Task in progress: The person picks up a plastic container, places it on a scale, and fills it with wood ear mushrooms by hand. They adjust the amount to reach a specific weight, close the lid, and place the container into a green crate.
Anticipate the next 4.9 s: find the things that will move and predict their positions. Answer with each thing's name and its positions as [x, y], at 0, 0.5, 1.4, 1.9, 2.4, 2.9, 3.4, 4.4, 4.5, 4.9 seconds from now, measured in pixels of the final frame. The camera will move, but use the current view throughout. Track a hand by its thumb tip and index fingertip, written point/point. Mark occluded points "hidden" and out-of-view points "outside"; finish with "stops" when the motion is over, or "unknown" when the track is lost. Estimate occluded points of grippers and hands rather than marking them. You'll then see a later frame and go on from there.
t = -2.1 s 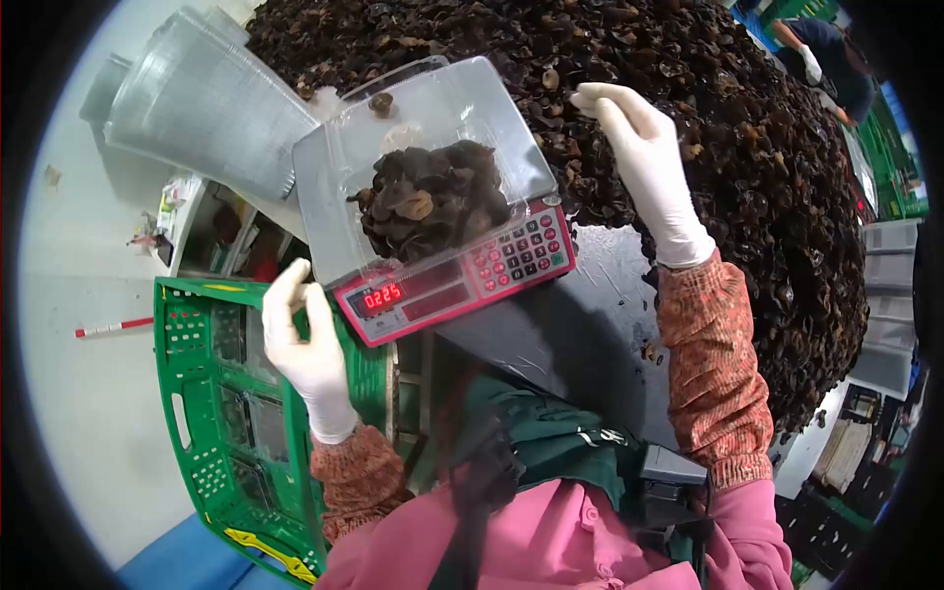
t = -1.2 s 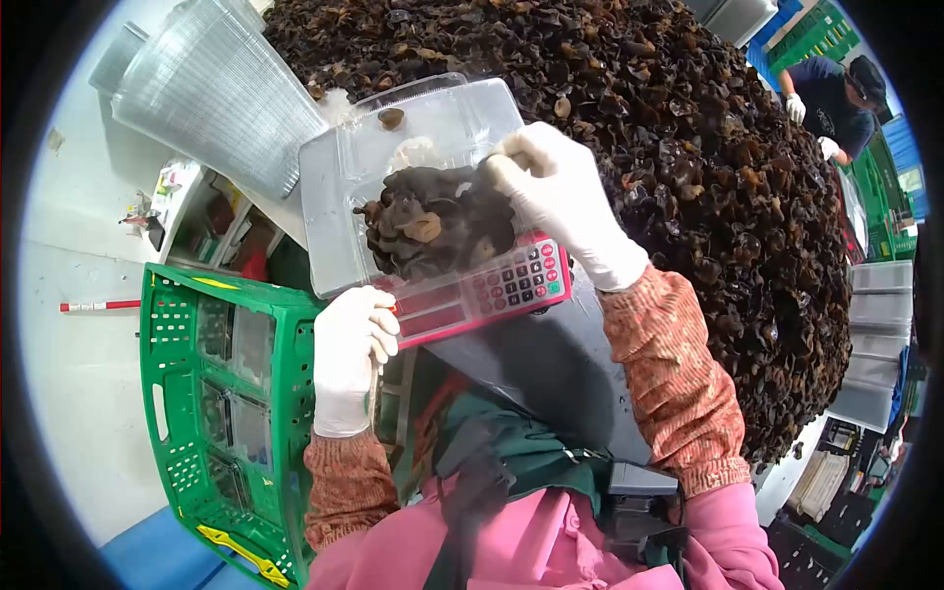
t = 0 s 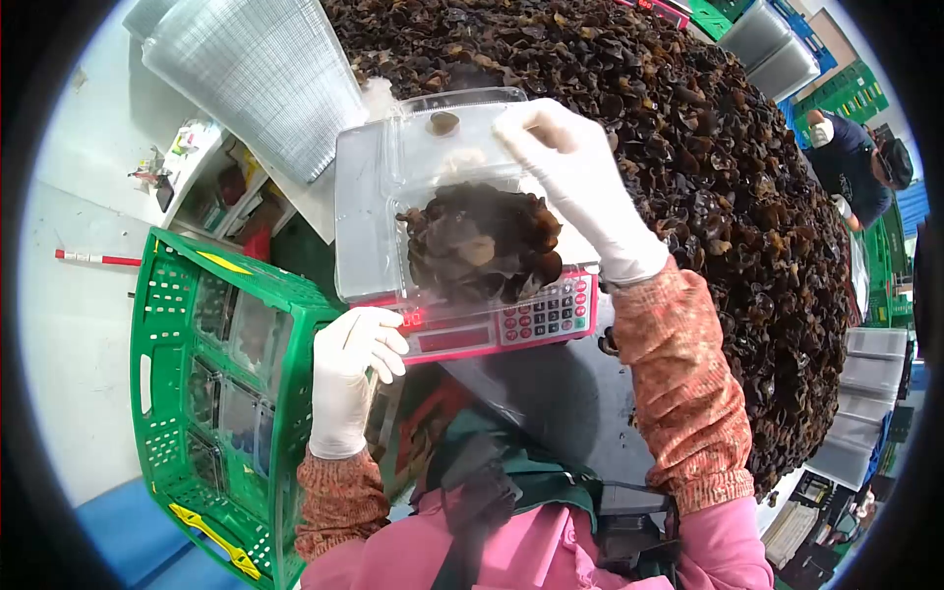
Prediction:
clear plastic clamshell container: [478, 224] [480, 215] [480, 215] [480, 215] [480, 215] [480, 215] [478, 212] [398, 267] [305, 309] [199, 467]
small brown wood ear mushroom: [444, 122] [444, 122] [446, 121] [521, 173] hidden hidden hidden hidden hidden hidden
left hand: [369, 313]/[395, 322] [342, 319]/[368, 317] [440, 125]/[451, 111] [520, 190]/[536, 176] [443, 143]/[469, 106] [366, 313]/[376, 320] [402, 300]/[420, 315] [316, 409]/[341, 405] [255, 445]/[267, 424] [206, 518]/[207, 509]
right hand: [500, 137]/[499, 138] [519, 163]/[511, 163] [723, 453]/[709, 457] [707, 470]/[695, 475] [653, 544]/[663, 539] [687, 353]/[678, 337] [571, 99]/[540, 92] [562, 328]/[568, 320] [473, 389]/[469, 370] [511, 369]/[489, 343]

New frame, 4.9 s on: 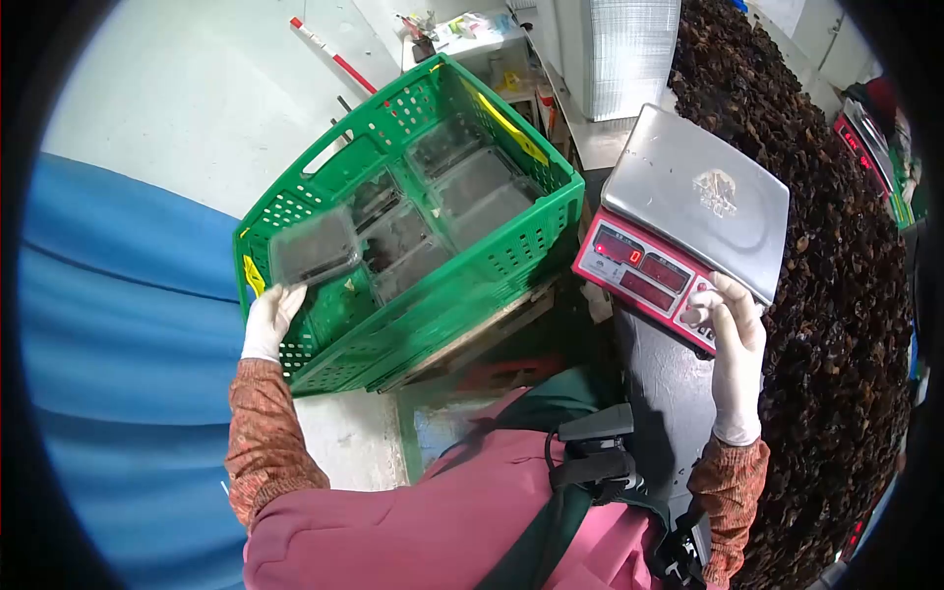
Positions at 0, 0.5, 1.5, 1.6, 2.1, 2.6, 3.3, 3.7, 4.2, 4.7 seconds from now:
clear plastic clamshell container: [314, 248] [337, 291] hidden hidden hidden hidden hidden hidden hidden hidden
clear plastic clamshell container: hidden hidden hidden hidden [736, 218] [757, 230] [748, 230] stops
curled wood ear mushroom: [733, 385] [733, 385] [733, 385] [733, 385] [737, 367] [730, 313] [705, 214] stops
left hand: [279, 285]/[286, 281] [325, 343]/[311, 339] outside outside [689, 255]/[711, 238] [689, 247]/[707, 246] [704, 561]/[712, 580] outside [740, 494]/[751, 500] [737, 489]/[740, 493]
right hand: [716, 301]/[709, 278] [734, 328]/[722, 311] [711, 549]/[714, 536] [712, 543]/[716, 530] [728, 380]/[738, 373] [733, 221]/[744, 217] [652, 506]/[684, 513] [644, 566]/[666, 571] [666, 501]/[697, 506] [649, 570]/[670, 576]

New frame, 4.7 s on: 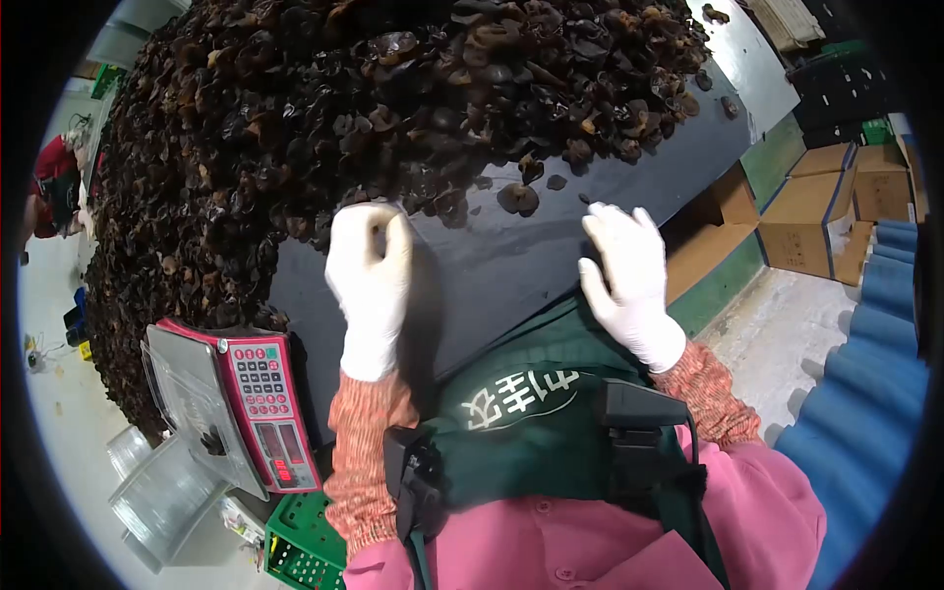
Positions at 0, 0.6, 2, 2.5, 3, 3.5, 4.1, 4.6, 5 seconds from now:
handful of wood ear mushrooms: [378, 239] [362, 257] [346, 338] [363, 353] [364, 357] [365, 350] [367, 357] [374, 360] [396, 341]
left hand: [394, 220]/[393, 217] [382, 236]/[378, 236] [373, 338]/[308, 315] [369, 342]/[347, 325] [369, 342]/[354, 323] [370, 334]/[355, 317] [372, 337]/[364, 325] [377, 341]/[370, 328] [399, 320]/[394, 303]
right hand: [589, 263]/[591, 220] [546, 215]/[545, 203] [354, 307]/[344, 290] [370, 281]/[349, 271] [374, 229]/[356, 217] [347, 307]/[316, 275] [662, 218]/[671, 182] [585, 235]/[584, 186] [547, 107]/[554, 49]

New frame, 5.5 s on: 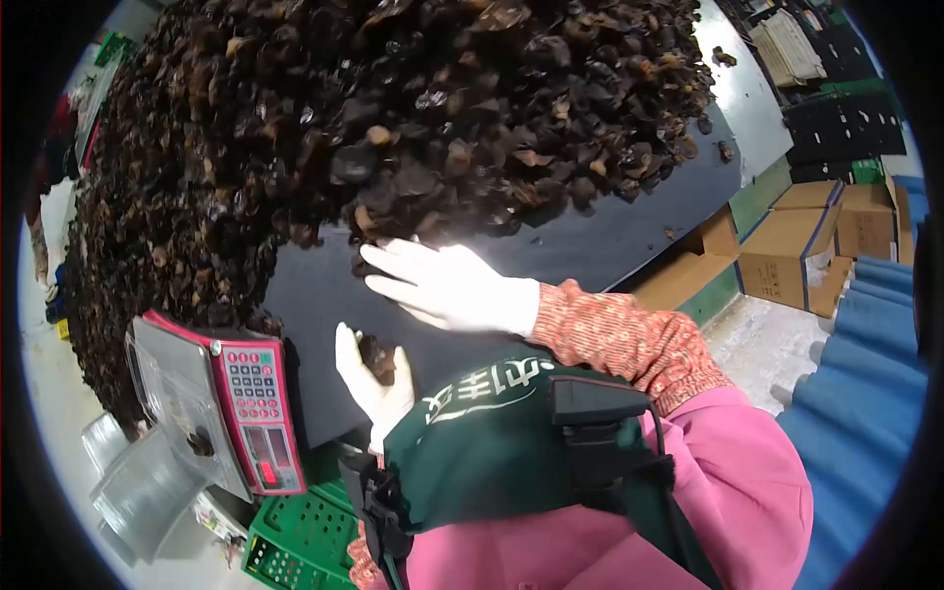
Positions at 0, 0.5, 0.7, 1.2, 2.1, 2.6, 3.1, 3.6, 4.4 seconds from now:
handful of wood ear mushrooms: [379, 358] [380, 356] [380, 357] [380, 353] [366, 361] [364, 355] [362, 349] [360, 349] [373, 339]
left hand: [395, 351]/[346, 328] [393, 349]/[348, 327] [393, 352]/[351, 329] [394, 353]/[343, 331] [401, 363]/[319, 351] [396, 371]/[305, 359] stops
right hand: [410, 305]/[378, 282] [536, 239]/[532, 193] [488, 264]/[485, 209] [433, 253]/[431, 194] [378, 381]/[343, 339] [364, 311]/[347, 266] [375, 319]/[345, 288] [377, 343]/[343, 324] [461, 289]/[445, 279]

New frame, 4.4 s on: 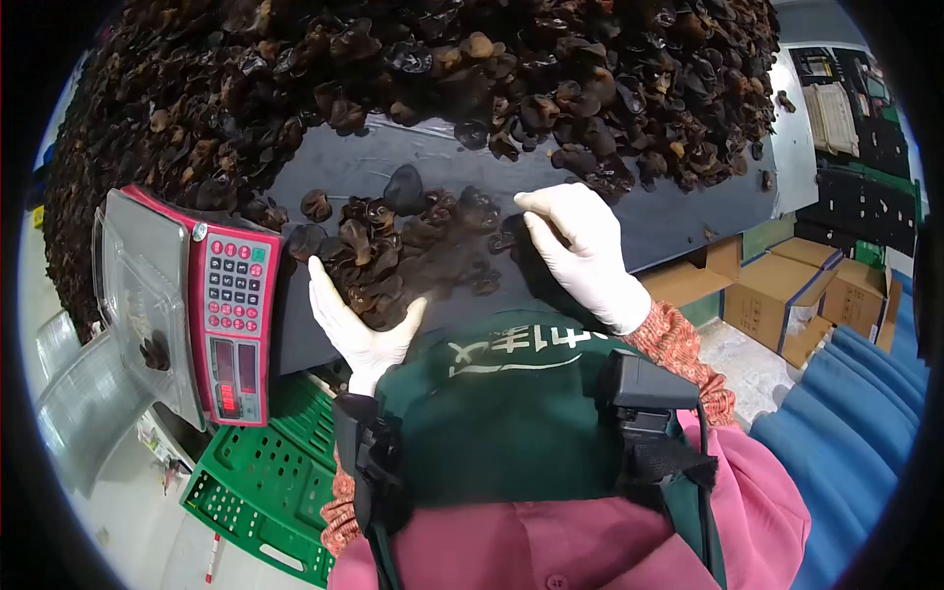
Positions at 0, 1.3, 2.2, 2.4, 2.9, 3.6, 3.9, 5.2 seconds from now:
handful of wood ear mushrooms: [391, 258] [383, 252] [299, 225] [154, 284] [142, 326] stops
small black wood ear mushroom: hidden hidden hidden hidden [89, 295] [89, 295] [103, 262] hidden
brown and black wood ear mushroom: hidden hidden hidden [355, 225] [355, 225] [355, 225] [355, 225] [121, 315]
left hand: [420, 298]/[316, 261] [399, 305]/[296, 256] [280, 289]/[228, 207] [158, 350]/[98, 300] [152, 374]/[110, 366] [78, 355]/[66, 336] [116, 263]/[110, 244] [172, 421]/[169, 406]
right hand: [530, 221]/[518, 204] [464, 284]/[437, 183] [301, 269]/[252, 191] [147, 326]/[99, 282] [111, 325]/[103, 286] [396, 154]/[383, 131] [412, 177]/[398, 147] [118, 306]/[119, 301]

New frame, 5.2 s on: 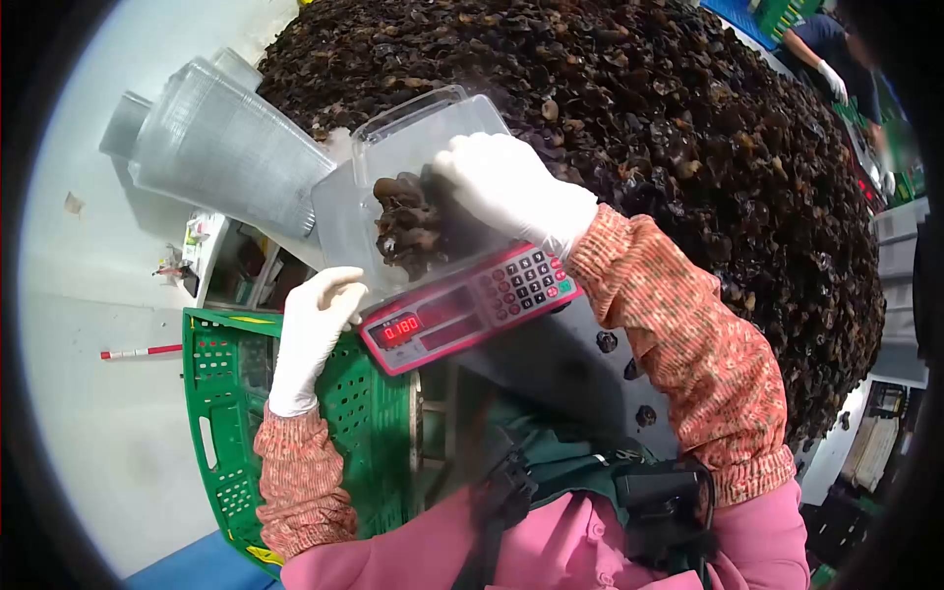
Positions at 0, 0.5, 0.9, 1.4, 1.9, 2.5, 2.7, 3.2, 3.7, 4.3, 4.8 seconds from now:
clear plastic clamshell container: [431, 204] [431, 204] [438, 202] [432, 208] [421, 215] [227, 458] [298, 531] [311, 523] [300, 513] hidden hidden
handful of wood ear mushrooms: [420, 221] [420, 221] [420, 221] [428, 210] [419, 213] [225, 461] [297, 531] hidden hidden hidden hidden
brown and black wood ear mushroom: [440, 183] [477, 185] [477, 185] hidden hidden hidden hidden hidden hidden hidden hidden
left hand: [360, 290]/[359, 275] [343, 296]/[352, 287] [363, 284]/[383, 290] [359, 279]/[398, 298] [379, 304]/[391, 314] [198, 493]/[207, 481] [272, 551]/[287, 557] [347, 550]/[331, 552] [361, 531]/[343, 524] [147, 137]/[145, 120] [204, 140]/[196, 141]
right hand: [456, 178]/[452, 174] [503, 139]/[494, 128] [502, 110]/[491, 112] [505, 204]/[517, 204] [512, 223]/[516, 223] [415, 319]/[392, 280] [504, 298]/[489, 278] [567, 301]/[549, 296] [607, 303]/[587, 298] [698, 334]/[680, 317] [663, 394]/[676, 362]

